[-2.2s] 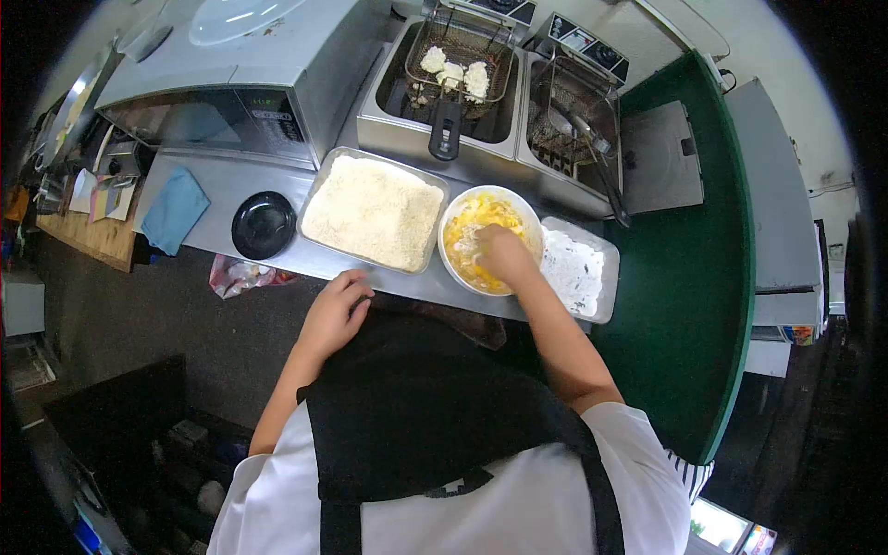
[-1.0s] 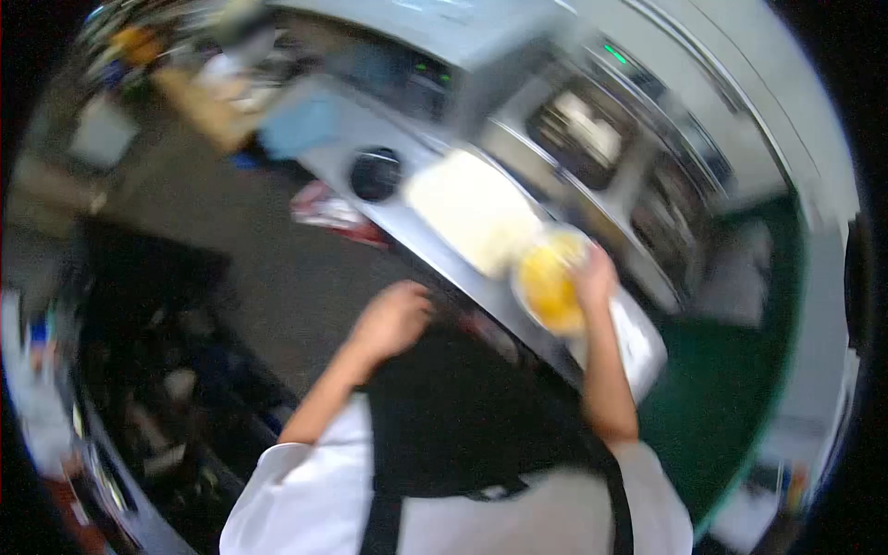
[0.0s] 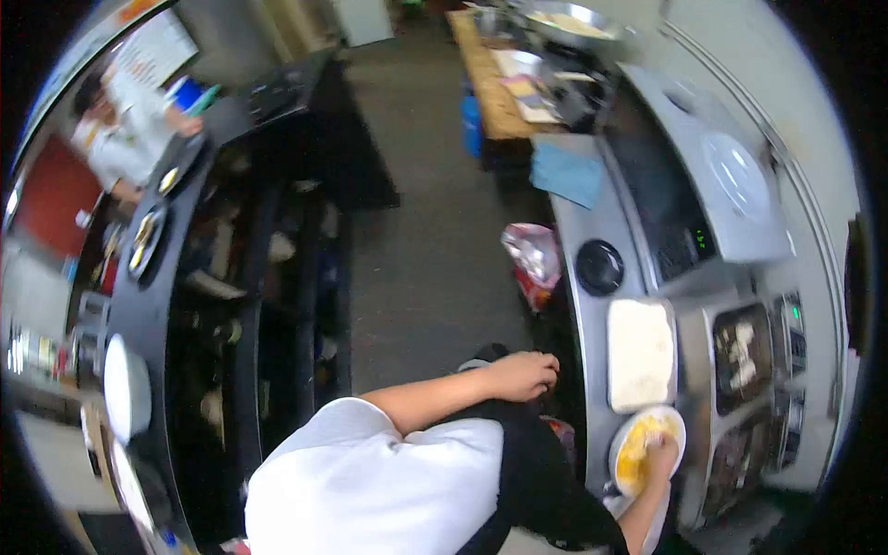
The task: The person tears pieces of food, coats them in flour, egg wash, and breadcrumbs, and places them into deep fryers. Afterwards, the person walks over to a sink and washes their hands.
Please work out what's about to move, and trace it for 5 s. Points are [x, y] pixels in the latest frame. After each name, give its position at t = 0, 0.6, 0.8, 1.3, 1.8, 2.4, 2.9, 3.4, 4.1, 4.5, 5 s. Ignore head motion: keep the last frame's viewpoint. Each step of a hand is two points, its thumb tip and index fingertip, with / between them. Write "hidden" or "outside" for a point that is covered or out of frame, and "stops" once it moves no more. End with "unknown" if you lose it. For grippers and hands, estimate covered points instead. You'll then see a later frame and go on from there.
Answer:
breaded food piece: [652, 440] [665, 462] [671, 461] [637, 331] [643, 333] hidden hidden hidden [645, 338] [647, 331] [644, 330]
left hand: [543, 390]/[549, 385] [573, 317]/[579, 314] [571, 303]/[577, 301] [554, 279]/[560, 278] [580, 291]/[589, 291] [606, 304]/[614, 307] stops
right hand: [655, 444]/[659, 435] [661, 467]/[674, 465] [665, 464]/[678, 466] [643, 353]/[666, 357] [639, 343]/[649, 343] [619, 362]/[634, 365] [627, 344]/[629, 333] [644, 359]/[658, 347] [641, 347]/[645, 333] [638, 340]/[650, 329] [628, 362]/[653, 358]

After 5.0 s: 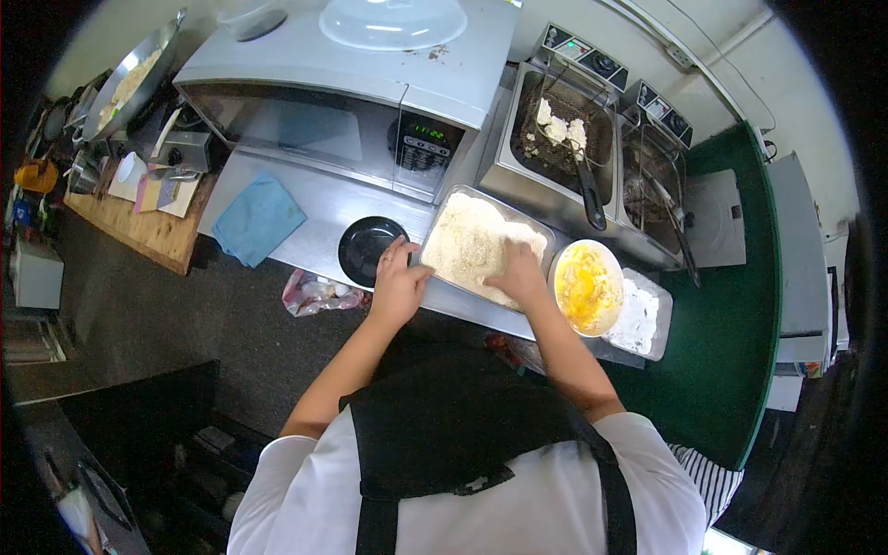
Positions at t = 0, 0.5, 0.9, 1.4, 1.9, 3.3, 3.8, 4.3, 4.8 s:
breaded food piece: [472, 239] [469, 241] [467, 242] [487, 258] [488, 239] [572, 112] [597, 110] [637, 109] hidden
wire fryer basket with black handle: [565, 125] [565, 125] [565, 125] [565, 125] [565, 125] [565, 125] [565, 125] [597, 118] [562, 145]
left hand: [427, 276]/[429, 271] [424, 277]/[430, 272] [423, 277]/[429, 271] [414, 292]/[423, 277] [370, 306]/[375, 297] [424, 328]/[425, 318] [564, 199]/[572, 217] [650, 193]/[652, 211] [583, 219]/[574, 246]
right hand: [493, 273]/[504, 242] [486, 247]/[486, 227] [473, 247]/[461, 233] [480, 269]/[496, 261] [485, 250]/[499, 234] [579, 109]/[572, 96] [628, 205]/[626, 189] [645, 321]/[645, 307] [636, 317]/[636, 305]

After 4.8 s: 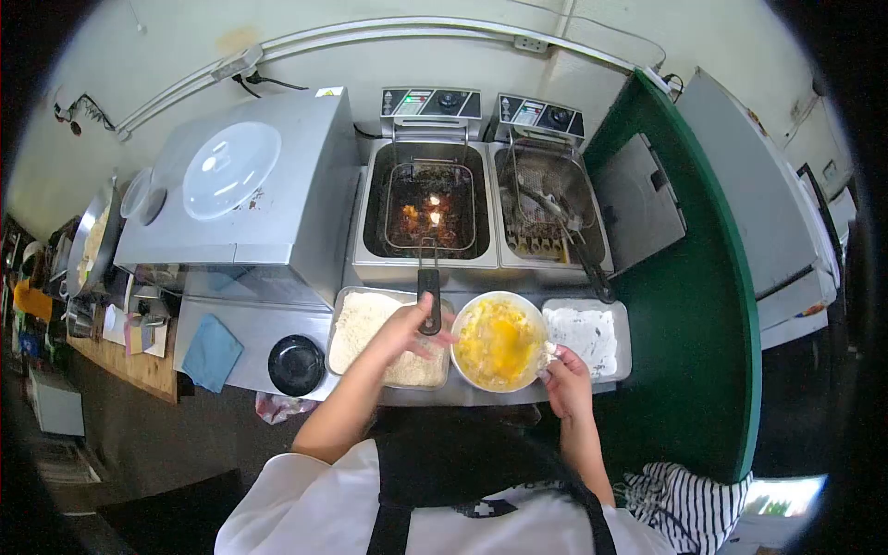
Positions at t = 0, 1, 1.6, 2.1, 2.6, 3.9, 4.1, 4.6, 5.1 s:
left hand: [427, 294]/[444, 317] [450, 106]/[442, 95] [459, 100]/[464, 95] [228, 474]/[217, 464] [140, 462]/[137, 457] [106, 445]/[110, 449] [106, 460]/[111, 463] [80, 434]/[81, 436] [55, 343]/[56, 343]
right hand: [548, 360]/[545, 347] [561, 342]/[555, 331] [529, 353]/[518, 342] [323, 430]/[315, 428] [171, 422]/[170, 418] [67, 366]/[68, 367] [55, 359]/[56, 360] [44, 348]/[45, 347] [49, 299]/[49, 299]

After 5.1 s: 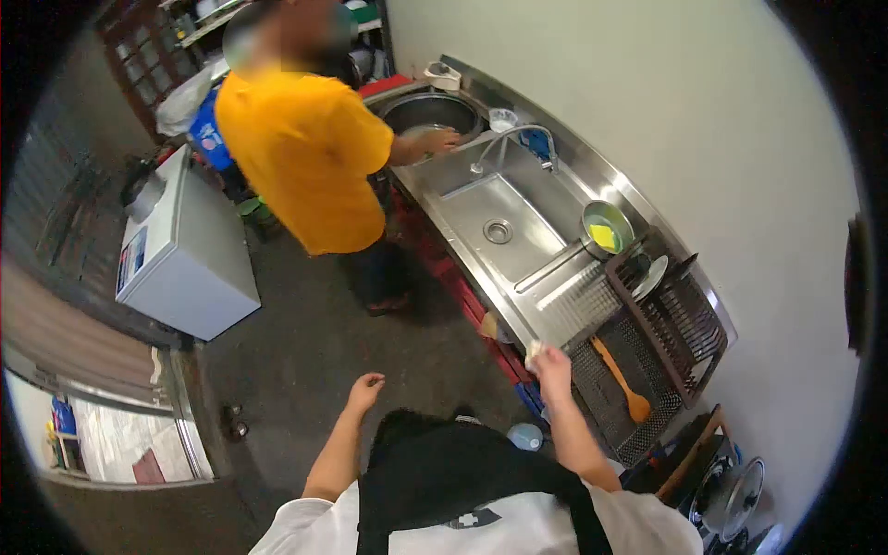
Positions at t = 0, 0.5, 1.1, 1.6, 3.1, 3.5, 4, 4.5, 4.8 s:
flexible metal faucet hose: [513, 130] [513, 130] [525, 159] [527, 147] [524, 138] stops
yellow sponge: [602, 236] [602, 236] [602, 236] [602, 236] [602, 236] [602, 236] [602, 236] [599, 237] [584, 185]
left hand: [381, 381]/[380, 377] [462, 182]/[462, 164] [493, 190]/[502, 185] [487, 187]/[497, 172] [480, 209]/[479, 218] [489, 204]/[487, 209] [488, 204]/[484, 208] [475, 204]/[476, 208] [485, 200]/[484, 212]
right hand: [535, 356]/[531, 348] [528, 202]/[536, 200] [544, 180]/[547, 178] [503, 195]/[503, 199] [480, 202]/[476, 205] [492, 195]/[484, 200] [484, 205]/[485, 200] [597, 241]/[606, 238] [579, 193]/[592, 190]

